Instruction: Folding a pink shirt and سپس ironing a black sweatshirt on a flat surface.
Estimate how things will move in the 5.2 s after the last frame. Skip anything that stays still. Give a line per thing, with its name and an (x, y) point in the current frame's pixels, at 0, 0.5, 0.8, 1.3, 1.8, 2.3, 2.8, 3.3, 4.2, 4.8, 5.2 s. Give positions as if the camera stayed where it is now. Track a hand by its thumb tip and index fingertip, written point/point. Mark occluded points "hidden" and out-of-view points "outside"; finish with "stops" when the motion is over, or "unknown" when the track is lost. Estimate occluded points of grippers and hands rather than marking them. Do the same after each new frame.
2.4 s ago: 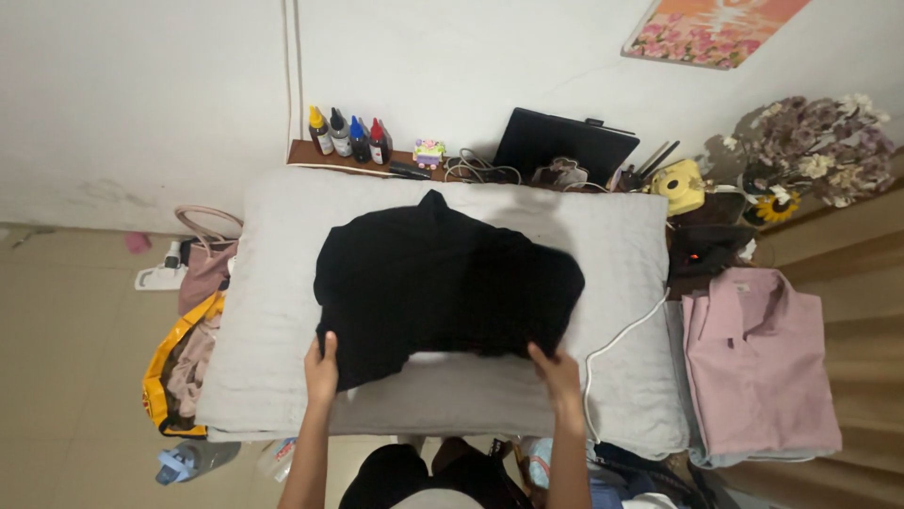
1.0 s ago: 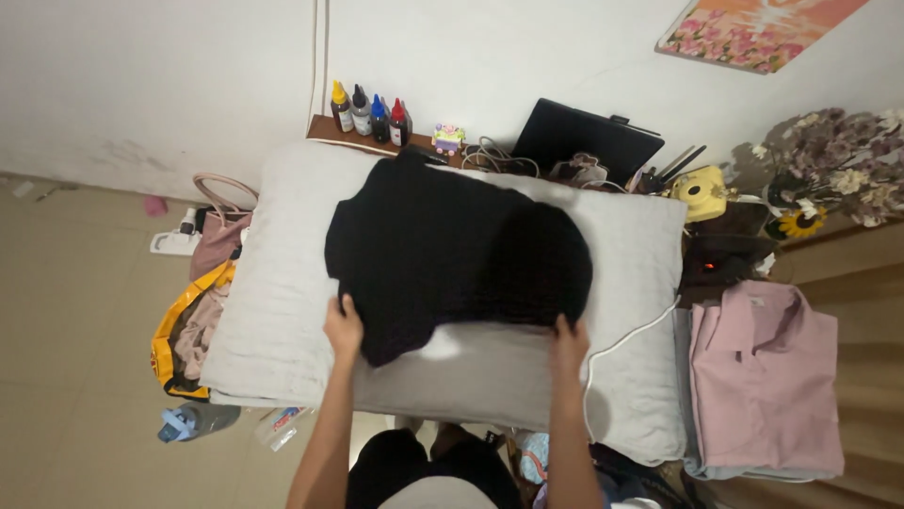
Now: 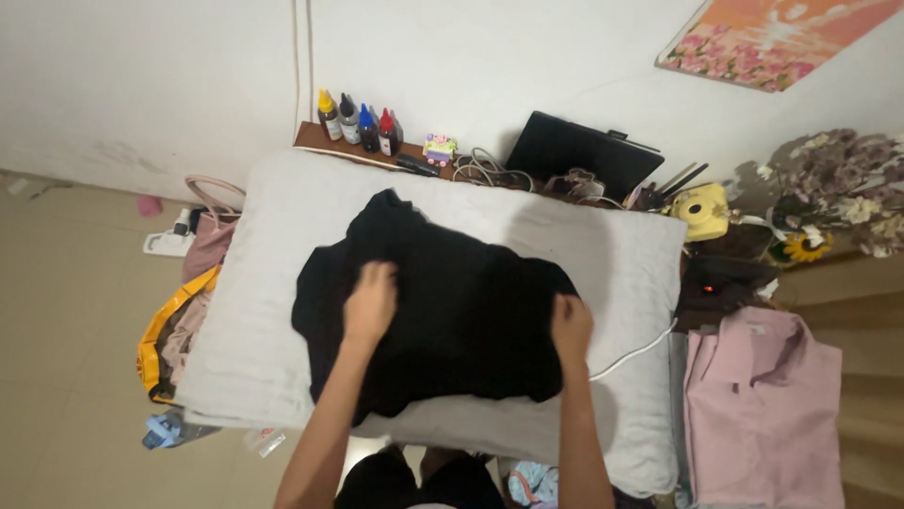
black shirt: (438, 318) (444, 314) (443, 308) (429, 317) (428, 312) (428, 312) (421, 312) (416, 322) (421, 305) (436, 304) (447, 309)
left hand: (386, 283)/(386, 269) (431, 234)/(436, 214) (435, 222)/(432, 201) (380, 192)/(373, 192) (378, 185)/(370, 185) (375, 197)/(358, 197) (370, 210)/(352, 204) (362, 214)/(355, 217) (397, 306)/(384, 275) (423, 419)/(417, 374) (364, 412)/(346, 380)
right hand: (558, 298)/(562, 302) (552, 244)/(558, 249) (546, 234)/(553, 236) (404, 215)/(409, 205) (416, 221)/(421, 220) (411, 214)/(422, 209) (372, 214)/(370, 194) (352, 224)/(363, 188) (437, 297)/(447, 269) (511, 358)/(524, 327) (432, 413)/(433, 400)

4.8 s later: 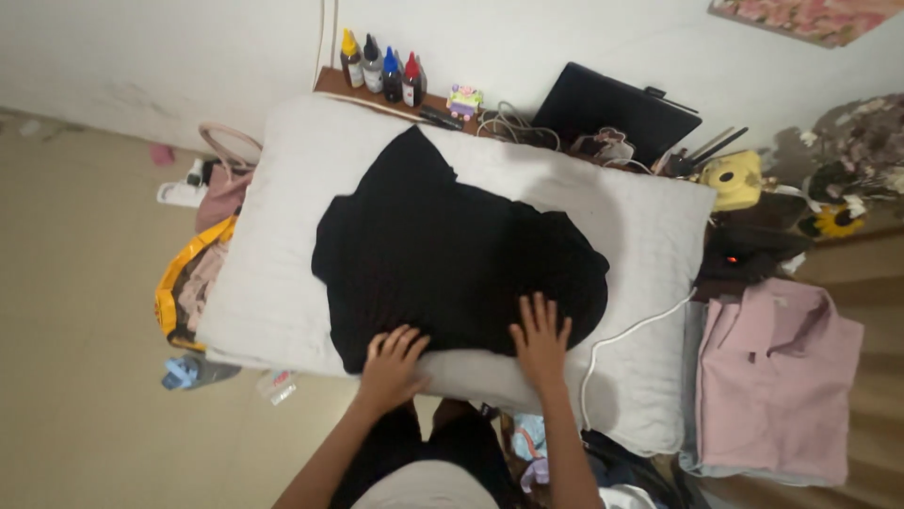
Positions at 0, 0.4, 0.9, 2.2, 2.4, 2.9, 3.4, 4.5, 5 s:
black clothes iron with white cord: (749, 254) (749, 254) (749, 254) (749, 254) (749, 254) (749, 254) (749, 254) (822, 267) (527, 293)
left hand: (427, 376)/(423, 333) (371, 366)/(354, 334) (366, 382)/(348, 347) (343, 390)/(341, 363) (344, 401)/(354, 363) (362, 323)/(362, 292) (385, 296)/(375, 275) (453, 287)/(430, 254) (398, 299)/(362, 277)
right hand: (517, 323)/(532, 294) (436, 371)/(438, 359) (407, 355)/(414, 344) (418, 360)/(423, 349) (422, 367)/(415, 351) (363, 343)/(363, 313) (543, 344)/(553, 334) (799, 282)/(812, 289) (505, 281)/(525, 269)

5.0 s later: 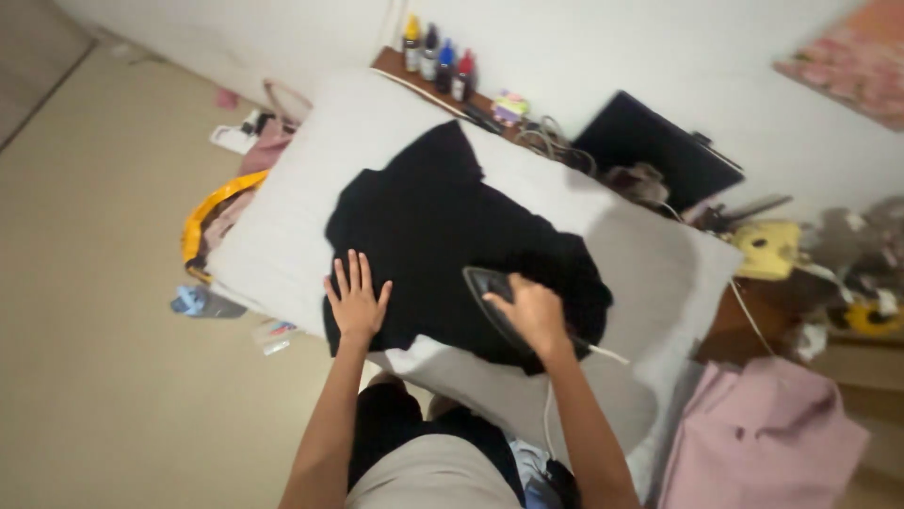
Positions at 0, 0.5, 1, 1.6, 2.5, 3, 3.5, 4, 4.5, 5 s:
black clothes iron with white cord: (511, 308) (510, 271) (466, 286) (494, 260) (519, 244) (525, 265) (509, 231) (489, 317) stops
left hand: (389, 283)/(361, 253) (360, 291)/(329, 260) (324, 273)/(312, 277) (321, 272)/(313, 277) (475, 175)/(478, 160) (413, 198)/(402, 181) (405, 302)/(392, 265) (356, 308)/(323, 296) (345, 318)/(330, 325) (335, 322)/(321, 328)
right hand: (493, 291)/(517, 284) (492, 253)/(518, 257) (449, 282)/(471, 273) (482, 238)/(504, 249) (507, 222)/(533, 230) (515, 246)/(538, 255) (492, 222)/(517, 218) (470, 327)/(488, 309) (469, 317)/(485, 308) (475, 310)/(491, 305)

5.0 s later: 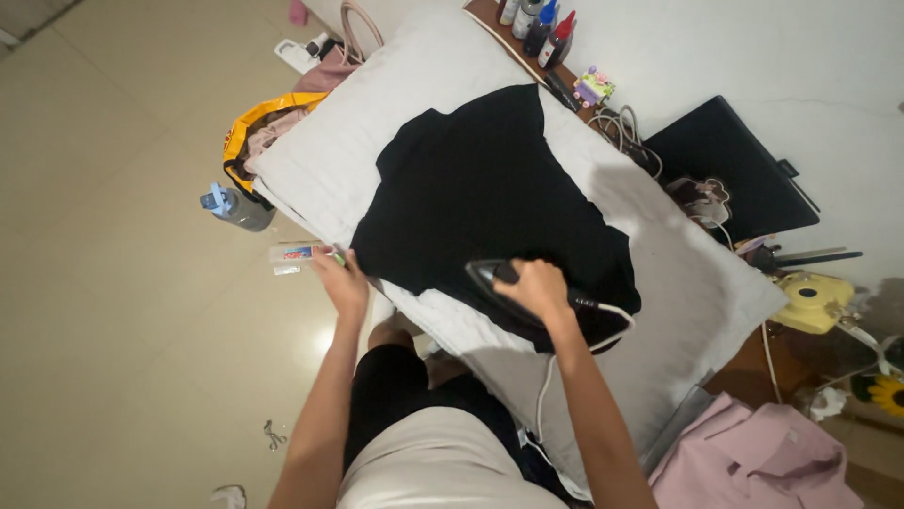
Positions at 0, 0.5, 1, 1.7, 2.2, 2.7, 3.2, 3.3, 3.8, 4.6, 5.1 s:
black shirt: (487, 215) (488, 212) (487, 214) (487, 220) (488, 222) (493, 232) (492, 234) (491, 232) (501, 226) (490, 210) (491, 203)
black clothes iron with white cord: (514, 287) (519, 295) (484, 295) (569, 305) (601, 295) (627, 303) (624, 307) (614, 318) (587, 327) (481, 258) (408, 225)
left hand: (357, 249)/(341, 251) (412, 291)/(423, 282) (409, 300)/(415, 295) (482, 309)/(476, 291) (517, 352)/(533, 335) (549, 376)/(560, 373) (540, 387)/(551, 385) (540, 386)/(551, 384) (523, 388)/(536, 381) (357, 229)/(348, 233) (352, 229)/(350, 241)
right hand: (498, 278)/(515, 278) (500, 303)/(516, 289) (467, 307)/(484, 293) (554, 291)/(576, 294) (598, 271)/(621, 282) (633, 274)/(650, 291) (631, 279)/(646, 295) (619, 289)/(637, 304) (567, 335)/(586, 322) (458, 248)/(479, 246) (381, 219)/(407, 211)

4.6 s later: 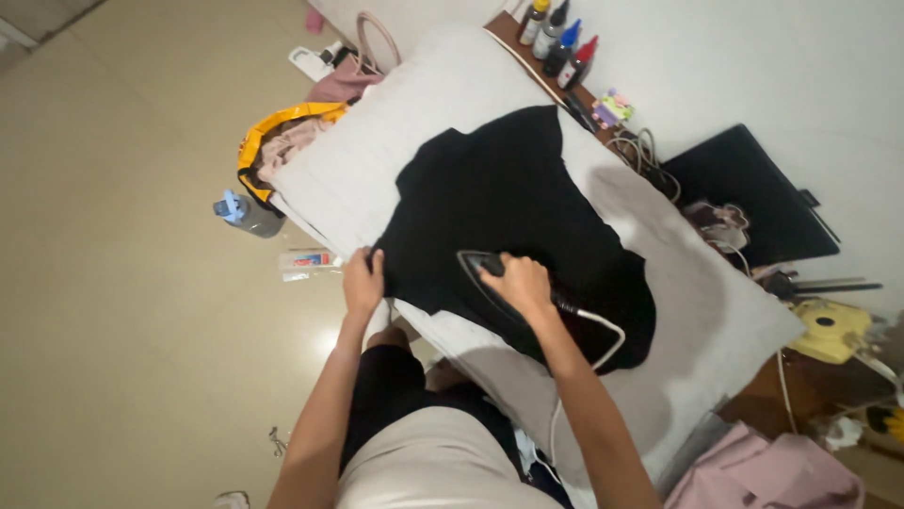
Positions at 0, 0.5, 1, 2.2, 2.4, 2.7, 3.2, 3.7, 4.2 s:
black clothes iron with white cord: (501, 283) (430, 247) (439, 233) (493, 219) (493, 219) (493, 219) (493, 219) (493, 219) (487, 208)
left hand: (379, 249)/(369, 252) (374, 249)/(371, 261) (376, 253)/(371, 261) (405, 173)/(397, 155) (406, 169)/(403, 164) (404, 168)/(402, 167) (397, 168)/(392, 169) (403, 175)/(389, 176) (405, 179)/(395, 186)
right hand: (480, 273)/(500, 271) (404, 242)/(430, 233) (417, 213)/(443, 214) (450, 130)/(442, 119) (448, 129)/(444, 121) (453, 130)/(451, 121) (454, 117)/(457, 112) (457, 113)/(469, 98) (485, 190)/(507, 197)

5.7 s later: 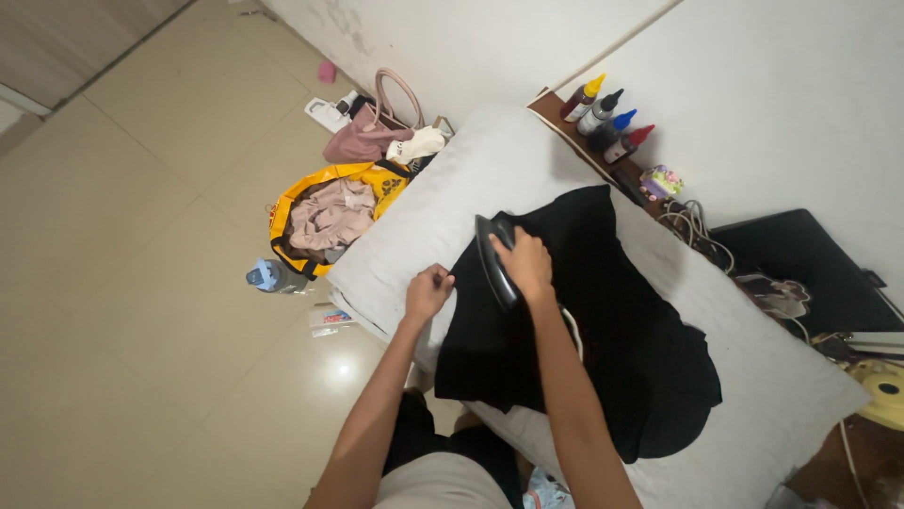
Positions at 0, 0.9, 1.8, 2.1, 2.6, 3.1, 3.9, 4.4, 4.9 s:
black clothes iron with white cord: (501, 260) (482, 297) (548, 254) (554, 264) (532, 307) (503, 374) (493, 384) (486, 384) (504, 400)
left hand: (453, 275)/(446, 280) (459, 349)/(445, 342) (443, 346)/(434, 347) (439, 348)/(433, 345) (450, 373)/(441, 368) (444, 385)/(445, 389) (439, 388)/(441, 387) (394, 360)/(397, 362) (438, 347)/(429, 347)
right hand: (492, 239)/(514, 240) (464, 280)/(485, 276) (549, 229)/(565, 241) (556, 239)/(575, 251) (532, 286)/(547, 288) (486, 368)/(496, 358) (472, 383)/(488, 370) (461, 408)/(478, 382) (482, 432)/(499, 398)

